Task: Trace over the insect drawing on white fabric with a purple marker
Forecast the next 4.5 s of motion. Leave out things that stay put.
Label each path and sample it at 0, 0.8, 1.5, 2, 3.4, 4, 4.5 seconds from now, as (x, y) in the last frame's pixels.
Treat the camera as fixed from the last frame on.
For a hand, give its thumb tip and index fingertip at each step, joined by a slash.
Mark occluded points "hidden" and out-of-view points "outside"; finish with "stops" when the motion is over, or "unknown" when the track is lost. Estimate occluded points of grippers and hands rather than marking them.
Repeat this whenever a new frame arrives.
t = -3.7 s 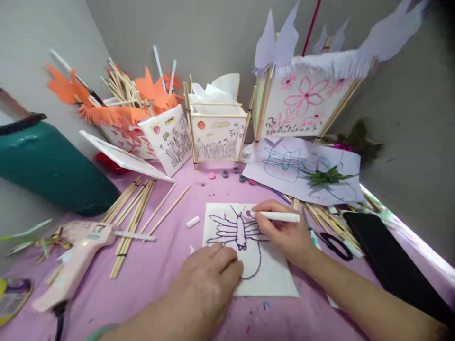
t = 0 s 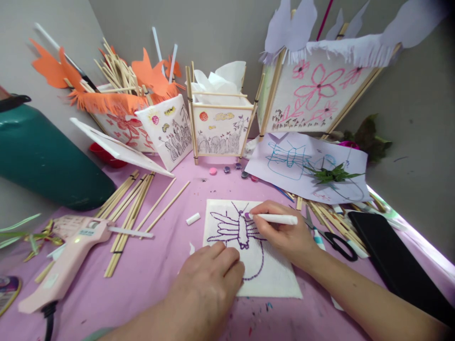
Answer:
white marker with purple tip: (272, 218) (286, 255) (215, 239) (245, 288) (188, 229) (205, 238) (214, 240)
thin blue paintbrush: (284, 193) (284, 193) hidden hidden (249, 240) (322, 214) (280, 188)
left hand: (235, 275)/(241, 277) (247, 273)/(255, 273) (225, 229)/(228, 244) (237, 289)/(245, 295) (214, 222)/(224, 227) (234, 236)/(237, 261) (234, 240)/(236, 259)
right hand: (257, 218)/(252, 219) (261, 238)/(252, 232) (284, 210)/(268, 203) (286, 194)/(289, 197) (286, 257)/(271, 256) (282, 214)/(266, 210) (269, 183)/(261, 176)

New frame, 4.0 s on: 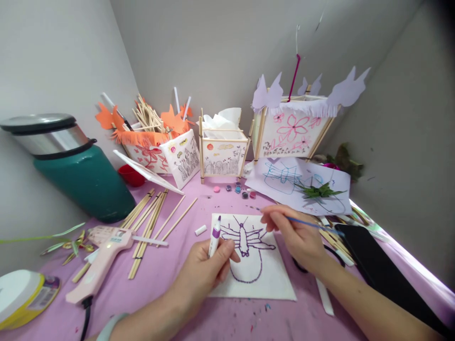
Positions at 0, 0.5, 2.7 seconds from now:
white marker with purple tip: (214, 241) (220, 244) (238, 275)
thin blue paintbrush: (302, 222) (274, 203) (273, 281)
small pink paint pot: (217, 189) (217, 189) (258, 295)
left hand: (235, 238)/(239, 259) (236, 243)/(238, 261) (260, 291)/(252, 292)
right hand: (271, 220)/(259, 218) (264, 199)/(256, 193) (265, 304)/(267, 318)

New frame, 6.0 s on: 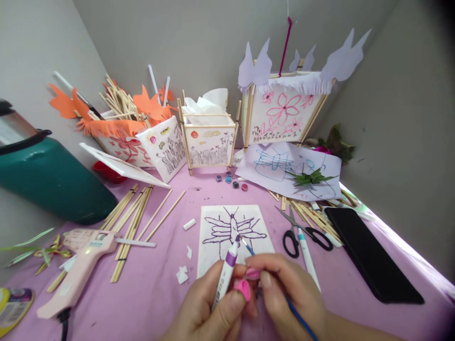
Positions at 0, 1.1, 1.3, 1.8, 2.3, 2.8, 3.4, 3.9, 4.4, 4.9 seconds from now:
white marker with purple tip: (225, 275) (211, 254) (210, 253) (223, 266) (230, 274) stops
thin blue paintbrush: (281, 294) (321, 272) (324, 271) (272, 192) (264, 196) stops
small pink paint pot: (244, 287) (231, 253) (230, 253) (242, 273) (247, 282) stops
left hand: (245, 287)/(252, 282) (231, 255)/(232, 248) (230, 253)/(231, 248) (242, 273)/(245, 269) (248, 283)/(251, 282) (248, 283)/(250, 281) stops
right hand: (262, 276)/(246, 271) (267, 264)/(254, 260) (273, 265)/(258, 261) (254, 196)/(248, 200) (247, 204)/(242, 207) stops

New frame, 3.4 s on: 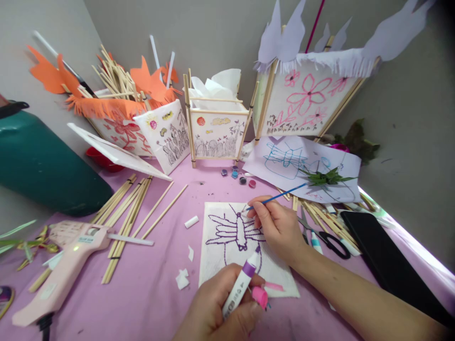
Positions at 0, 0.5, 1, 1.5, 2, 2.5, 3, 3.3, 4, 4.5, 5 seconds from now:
thin blue paintbrush: (277, 197) (277, 197) (278, 198) (277, 198) (276, 198) (278, 198) (277, 198) (277, 198) (278, 199) (275, 199) (286, 197)
right hand: (256, 205)/(250, 211) (258, 205)/(251, 210) (259, 206)/(251, 210) (257, 206)/(250, 210) (258, 206)/(251, 212) (259, 206)/(252, 210) (258, 206)/(252, 212) (258, 207)/(251, 214) (258, 207)/(251, 213) (256, 208)/(250, 216) (266, 203)/(257, 207)

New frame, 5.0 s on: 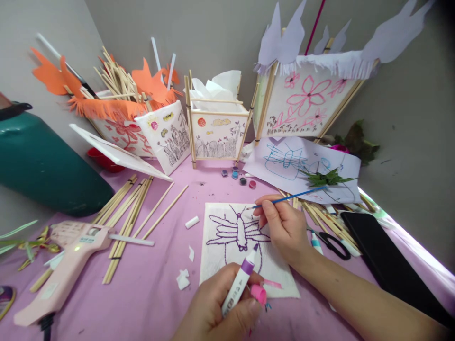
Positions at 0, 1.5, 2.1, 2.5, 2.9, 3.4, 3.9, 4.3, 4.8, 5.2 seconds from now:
white marker with purple tip: (240, 282) (239, 280) (239, 281) (239, 280) (239, 281) (239, 281) (239, 282) (239, 282) (232, 274) (215, 254)
thin blue paintbrush: (286, 198) (286, 194) (284, 193) (285, 194) (285, 194) (278, 203) (267, 209) (269, 209) (302, 191) (333, 221)
small pink paint pot: (259, 294) (258, 293) (258, 293) (258, 292) (258, 293) (259, 294) (258, 294) (258, 294) (253, 284) (237, 257)
left hand: (261, 293)/(263, 294) (261, 294)/(262, 292) (263, 292)/(264, 291) (261, 294)/(264, 290) (261, 292)/(264, 290) (263, 294)/(263, 292) (264, 293)/(264, 293) (264, 292)/(263, 292) (256, 278)/(259, 275) (237, 254)/(241, 252)
right hand: (266, 204)/(258, 207) (266, 198)/(259, 201) (264, 198)/(258, 201) (265, 198)/(258, 202) (265, 199)/(258, 203) (256, 205)/(246, 206) (249, 209)/(239, 206) (249, 209)/(239, 207) (270, 198)/(259, 200) (292, 232)/(275, 237)

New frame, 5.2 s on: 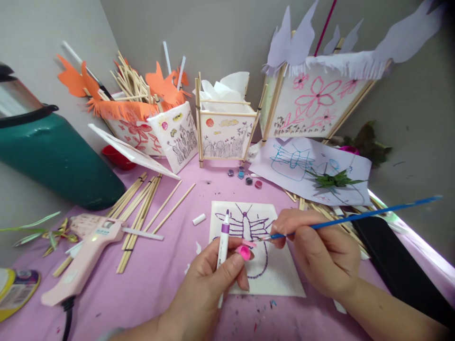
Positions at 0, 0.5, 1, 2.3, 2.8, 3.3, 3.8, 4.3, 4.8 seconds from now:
white marker with purple tip: (223, 249) (222, 248) (222, 248) (245, 271) stops
thin blue paintbrush: (341, 220) (333, 236) (324, 234) (269, 180) stops
small pink paint pot: (244, 253) (243, 250) (242, 250) (264, 285) stops
left hand: (245, 249)/(248, 248) (243, 248)/(247, 244) (245, 248)/(249, 243) (272, 284)/(269, 281) stops
right hand: (299, 230)/(283, 233) (284, 243)/(265, 247) (282, 243)/(263, 248) (251, 187)/(248, 197) stops

